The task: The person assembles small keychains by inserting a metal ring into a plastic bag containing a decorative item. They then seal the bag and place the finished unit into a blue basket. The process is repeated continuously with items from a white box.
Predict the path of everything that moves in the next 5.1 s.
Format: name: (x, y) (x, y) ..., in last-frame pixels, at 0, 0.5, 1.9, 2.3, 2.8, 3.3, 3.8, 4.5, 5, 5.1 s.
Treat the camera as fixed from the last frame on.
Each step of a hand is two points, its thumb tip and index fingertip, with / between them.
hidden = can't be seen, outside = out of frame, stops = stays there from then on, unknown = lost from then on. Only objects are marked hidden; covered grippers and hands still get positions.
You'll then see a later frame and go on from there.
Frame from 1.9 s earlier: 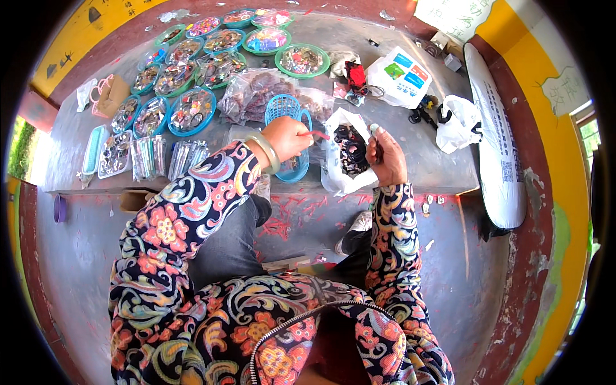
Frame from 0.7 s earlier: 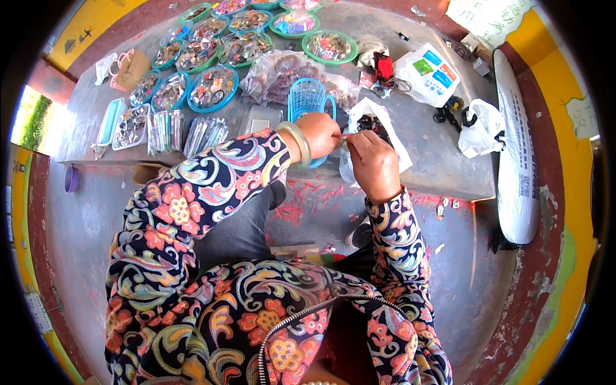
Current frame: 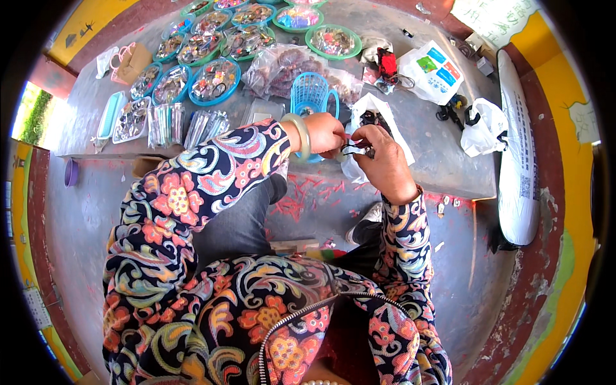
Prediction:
small clear plastic bag: (346, 141) (346, 149) (346, 144) (346, 123) (349, 126) (358, 121) (359, 121) (365, 117) stops
pale pendant with black cord: (354, 149) (353, 155) (341, 155) (342, 139) (343, 139) (348, 132) (349, 132) (354, 128) stops
red adhesive backing strip: (347, 137) (349, 146) hidden (351, 113) (355, 115) (368, 108) (366, 109) (377, 108) stops
left hand: (342, 143)/(340, 147) (345, 149)/(342, 156) (351, 133)/(354, 141) (348, 114)/(354, 120) (348, 115)/(351, 122) (349, 123)/(351, 126) (346, 124)/(346, 126) (346, 146)/(346, 139) (347, 136)/(349, 134) (348, 137)/(350, 134)
right hand: (362, 154)/(359, 137) (363, 151)/(358, 138) (375, 153)/(353, 141) (364, 138)/(365, 128) (361, 132)/(356, 132) (374, 125)/(366, 128) (372, 126)/(366, 127) (383, 122)/(376, 124) stops

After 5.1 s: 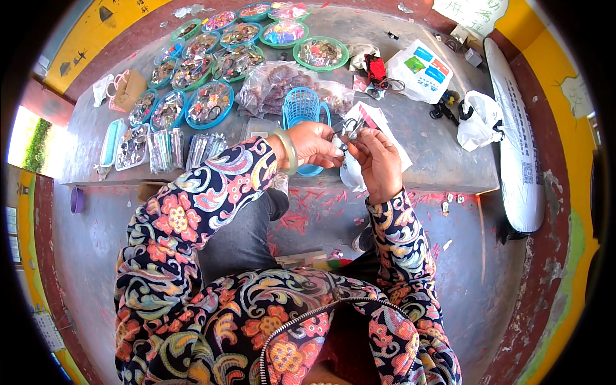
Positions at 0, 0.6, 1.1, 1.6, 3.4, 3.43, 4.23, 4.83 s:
small clear plastic bag: (356, 127) (356, 129) (357, 129) (371, 125) (361, 135) (361, 135) (361, 134) (360, 142)
pale pendant with black cord: (343, 137) (344, 133) (349, 133) (358, 137) (355, 153) (355, 154) (353, 153) (349, 159)
left hand: (340, 149)/(342, 145) (343, 140)/(344, 146) (344, 139)/(343, 146) (336, 161)/(339, 160) (359, 131)/(366, 128) (359, 130)/(366, 128) (350, 119)/(358, 125) (351, 130)/(361, 131)
right hand: (369, 131)/(364, 131) (370, 131)/(363, 133) (371, 131)/(365, 133) (384, 131)/(378, 132) (372, 135)/(367, 136) (372, 135)/(367, 136) (381, 132)/(374, 133) (382, 132)/(374, 134)

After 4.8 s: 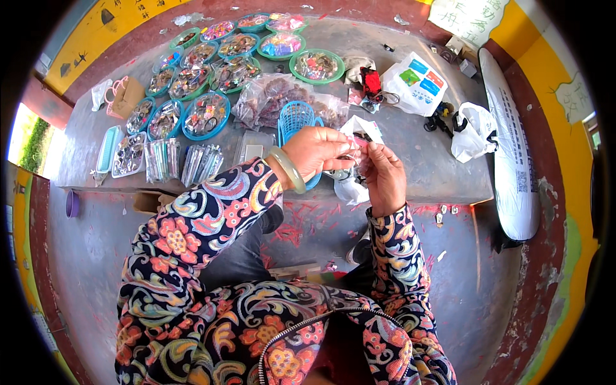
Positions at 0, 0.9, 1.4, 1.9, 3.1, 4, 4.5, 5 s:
small clear plastic bag: (354, 156) (352, 160) (351, 162) (352, 161) (353, 160) (343, 159) (357, 168) (346, 168)
red adhesive backing strip: (361, 142) hidden hidden hidden hidden (382, 152) hidden hidden
left hand: (345, 144)/(356, 145) (347, 155)/(355, 155) (347, 159)/(351, 160) (347, 159)/(354, 155) (346, 158)/(353, 157) (345, 141)/(354, 144) stops
right hand: (376, 146)/(368, 148) (359, 157)/(363, 146) (357, 158)/(360, 152) (356, 158)/(360, 154) (355, 158)/(360, 153) (403, 152)/(399, 152) (435, 262)/(434, 261) (454, 269)/(447, 265)

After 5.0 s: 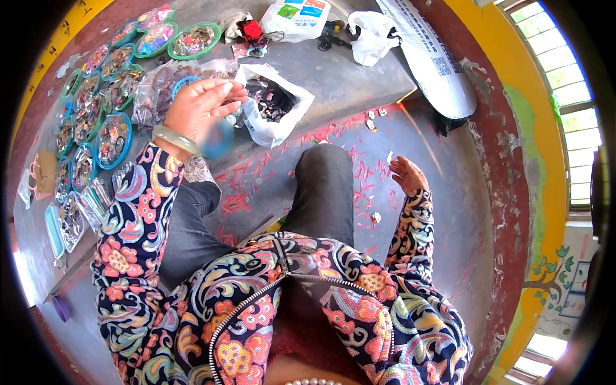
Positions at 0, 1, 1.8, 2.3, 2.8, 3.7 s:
small clear plastic bag: (236, 109) (238, 108) (228, 85) (241, 91) (241, 98) (239, 101)
pale pendant with black cord: (234, 117) (235, 117) (227, 95) (241, 102) (242, 109) (240, 112)
left hand: (224, 85)/(238, 86) (229, 83)/(243, 86) (206, 72)/(221, 68) (223, 82)/(231, 78) (222, 83)/(231, 80) (217, 79)/(227, 80)
right hand: (404, 162)/(395, 161) (391, 142)/(386, 142) (244, 76)/(244, 75) (251, 74)/(251, 74) (250, 82)/(245, 76) (253, 80)/(247, 85)

